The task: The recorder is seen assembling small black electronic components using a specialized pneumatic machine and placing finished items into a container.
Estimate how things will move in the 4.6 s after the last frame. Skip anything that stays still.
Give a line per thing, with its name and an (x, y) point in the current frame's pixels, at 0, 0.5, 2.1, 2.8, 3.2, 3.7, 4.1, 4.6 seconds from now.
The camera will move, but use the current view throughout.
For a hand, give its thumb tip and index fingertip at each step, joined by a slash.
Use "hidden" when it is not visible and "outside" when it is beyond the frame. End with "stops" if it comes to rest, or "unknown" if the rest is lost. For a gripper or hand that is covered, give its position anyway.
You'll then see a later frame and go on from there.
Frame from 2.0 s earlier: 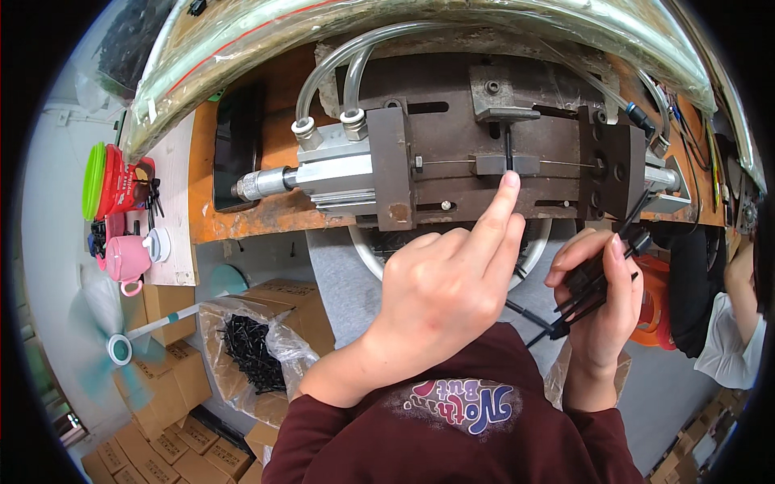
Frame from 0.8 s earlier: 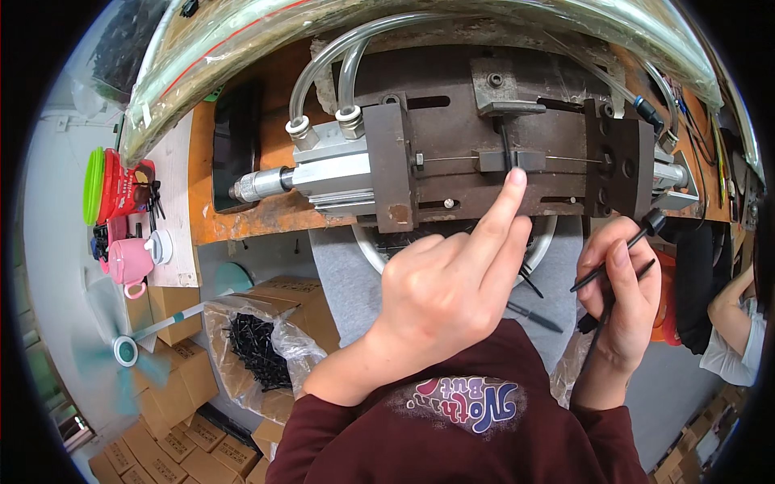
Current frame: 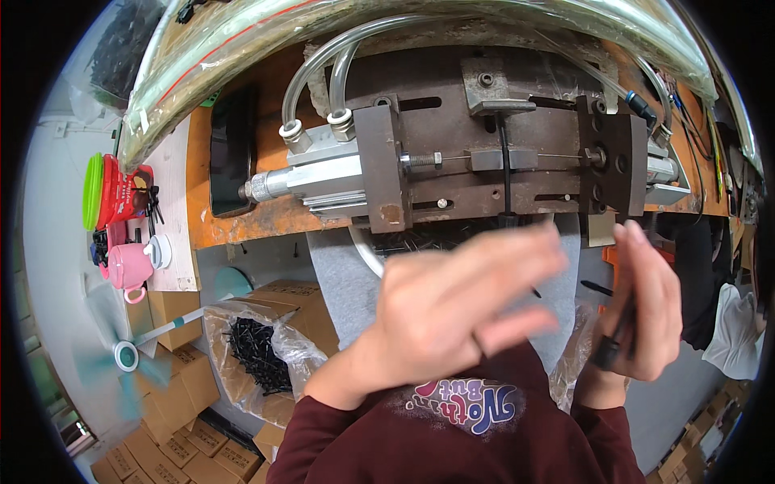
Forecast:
bunch of black plastic wands: (620, 327) (606, 337) hidden hidden hidden hidden hidden hidden
black plastic wand: hidden hidden (504, 155) (506, 192) hidden hidden hidden hidden
black plastic wand: hidden hidden (616, 306) (600, 296) (572, 268) (504, 145) (505, 160) hidden
black plastic wand: hidden hidden hidden hidden hidden (541, 294) (546, 262) (525, 285)
left hand: (541, 317)/(545, 266) (511, 262)/(510, 233) (490, 253)/(500, 230) (522, 345)/(559, 322) (518, 325)/(545, 302) (497, 244)/(505, 215) (513, 274)/(524, 216) (500, 312)/(505, 300)
right hand: (613, 264)/(626, 226) (681, 270)/(632, 275) (622, 269)/(604, 224) (626, 247)/(585, 242) (601, 241)/(568, 193) (592, 309)/(612, 254) (586, 249)/(584, 230) (562, 241)/(544, 247)

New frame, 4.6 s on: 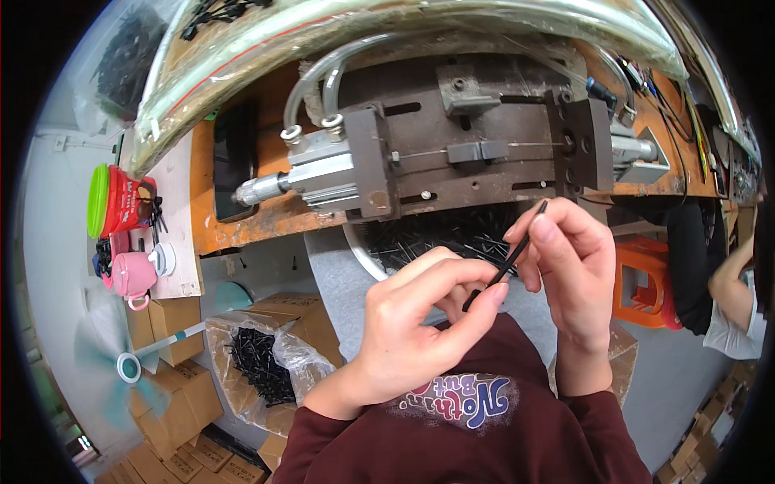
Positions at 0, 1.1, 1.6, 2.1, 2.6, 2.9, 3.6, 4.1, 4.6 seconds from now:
black plastic wand: (506, 264) hidden (150, 204) hidden hidden hidden hidden hidden hidden
black plastic wand: hidden hidden hidden (149, 191) (441, 282) (493, 263) (502, 267) (502, 271) (493, 183)
right hand: (536, 219)/(521, 226) (615, 199)/(608, 167) (559, 216)/(553, 195) (540, 226)/(535, 211) (503, 201)/(482, 210) (525, 192)/(500, 212) (522, 213)/(502, 227) (515, 231)/(500, 233) (520, 220)/(509, 203)

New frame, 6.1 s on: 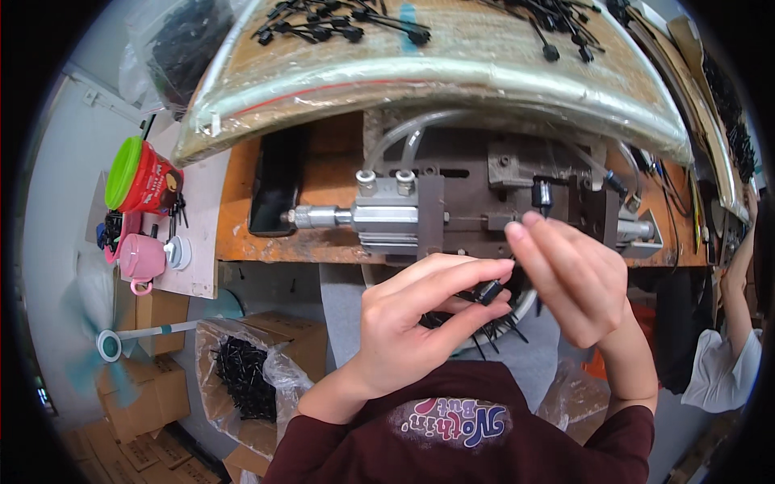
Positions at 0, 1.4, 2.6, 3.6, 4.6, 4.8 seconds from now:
black plastic wand: (541, 224) (511, 222) hidden hidden hidden hidden
black plastic wand: hidden hidden (398, 18) (601, 122) (584, 263) (551, 257)
left hand: (492, 310)/(500, 261) (505, 296)/(513, 273) (477, 367)/(500, 329) (509, 308)/(515, 264) (500, 288)/(509, 265) (500, 287)/(509, 265)
right hand: (534, 271)/(529, 224) (571, 267)/(574, 243) (402, 28)/(385, 9) (589, 98)/(581, 105) (559, 315)/(582, 281) (543, 309)/(555, 287)

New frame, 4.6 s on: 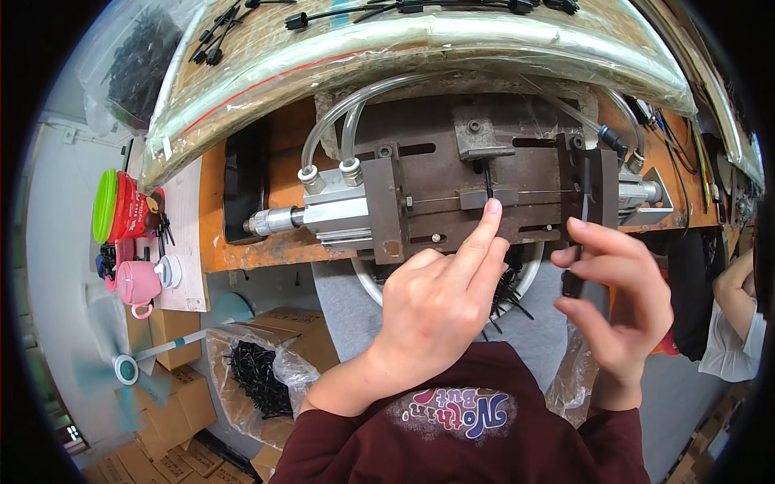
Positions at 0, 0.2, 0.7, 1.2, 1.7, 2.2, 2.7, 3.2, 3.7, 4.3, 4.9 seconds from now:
black plastic wand: (580, 240) (542, 233) (490, 187) (486, 210) hidden hidden hidden hidden hidden hidden hidden
bunch of black plastic wands: outside outside outside outside outside outside outside (594, 193) (622, 209) (610, 245) (584, 246)
black plastic wand: hidden hidden hidden hidden hidden hidden hidden (542, 252) (490, 196) (490, 202) hidden
left hand: (488, 271)/(495, 245) (487, 270)/(494, 246) (484, 356)/(488, 318) (485, 366)/(487, 331) (484, 375)/(484, 345) (487, 396)/(489, 346) (459, 213)/(421, 126) (501, 318)/(510, 285) (490, 278)/(491, 255) (510, 298)/(504, 269) (534, 381)/(551, 318)
right hand: (555, 301)/(579, 262) (538, 293)/(548, 269) (510, 266)/(506, 251) (541, 83)/(532, 35) (492, 6)/outside outside unknown

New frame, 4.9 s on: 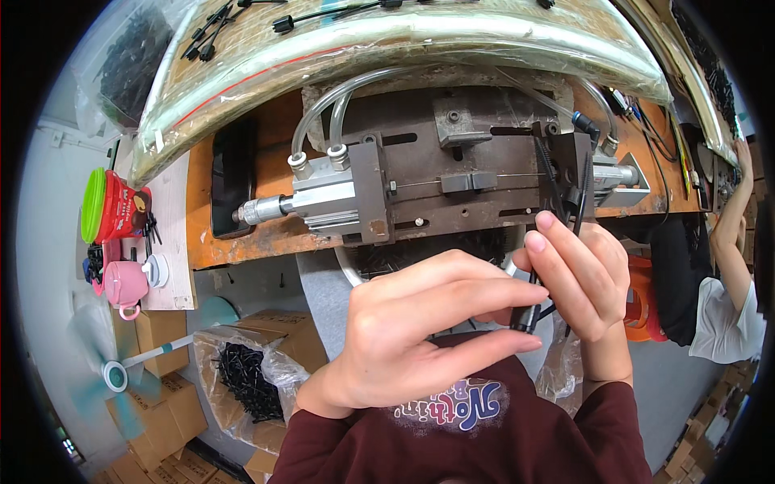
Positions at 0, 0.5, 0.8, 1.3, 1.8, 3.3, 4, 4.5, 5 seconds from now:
bunch of black plastic wands: (563, 224) (603, 241) (586, 247) (586, 244) (580, 257) (560, 247) (602, 217) (574, 236) (543, 204)
black plastic wand: (529, 296) (468, 173) (470, 170) hidden hidden hidden hidden hidden hidden
black plastic wand: hidden hidden hidden (557, 255) (465, 187) hidden hidden hidden hidden
black plastic wand: hidden hidden hidden hidden hidden (564, 284) (470, 177) (470, 168) hidden
left hand: (523, 354)/(535, 287) (476, 253)/(478, 228) (475, 253)/(474, 226) (506, 300)/(532, 276) (467, 276)/(479, 243) (505, 325)/(530, 306) (477, 262)/(475, 240) (481, 254)/(476, 229) (485, 287)/(494, 255)
right hand: (521, 242)/(535, 232) (638, 221)/(615, 210) (620, 208)/(596, 211) (579, 209)/(548, 224) (621, 226)/(585, 234) (590, 206)/(566, 225) (607, 221)/(611, 195) (561, 250)/(582, 244) (539, 243)/(551, 228)

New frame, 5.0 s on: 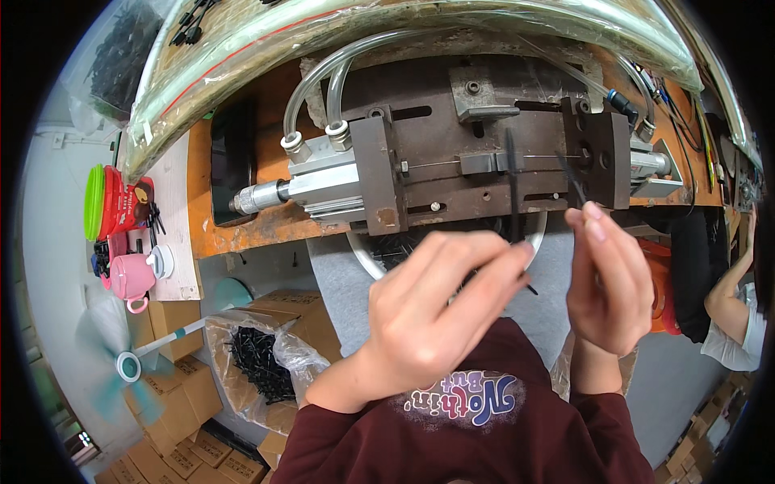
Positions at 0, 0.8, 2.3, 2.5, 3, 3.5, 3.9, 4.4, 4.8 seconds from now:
bunch of black plastic wands: (579, 194) (614, 229) hidden hidden hidden hidden hidden hidden hidden
black plastic wand: (513, 188) (493, 148) hidden hidden hidden hidden hidden hidden hidden
bunch of black plastic wands: hidden hidden outside outside outside (558, 237) (661, 218) (645, 227) (632, 225)
black plastic wand: hidden hidden hidden hidden hidden (533, 310) (509, 312) (492, 152) (493, 149)
left hand: (508, 281)/(520, 249) (498, 241)/(501, 215) (455, 318)/(453, 298) (459, 323)/(457, 307) (457, 312)/(455, 291) (536, 295)/(536, 265) (511, 310)/(525, 278) (496, 244)/(505, 211) (496, 241)/(500, 214)
right hand: (569, 236)/(586, 221) (567, 288)/(606, 244) outside outside outside (564, 181)/(541, 199) (663, 202)/(632, 206) (652, 219)/(630, 208) (635, 218)/(612, 214)

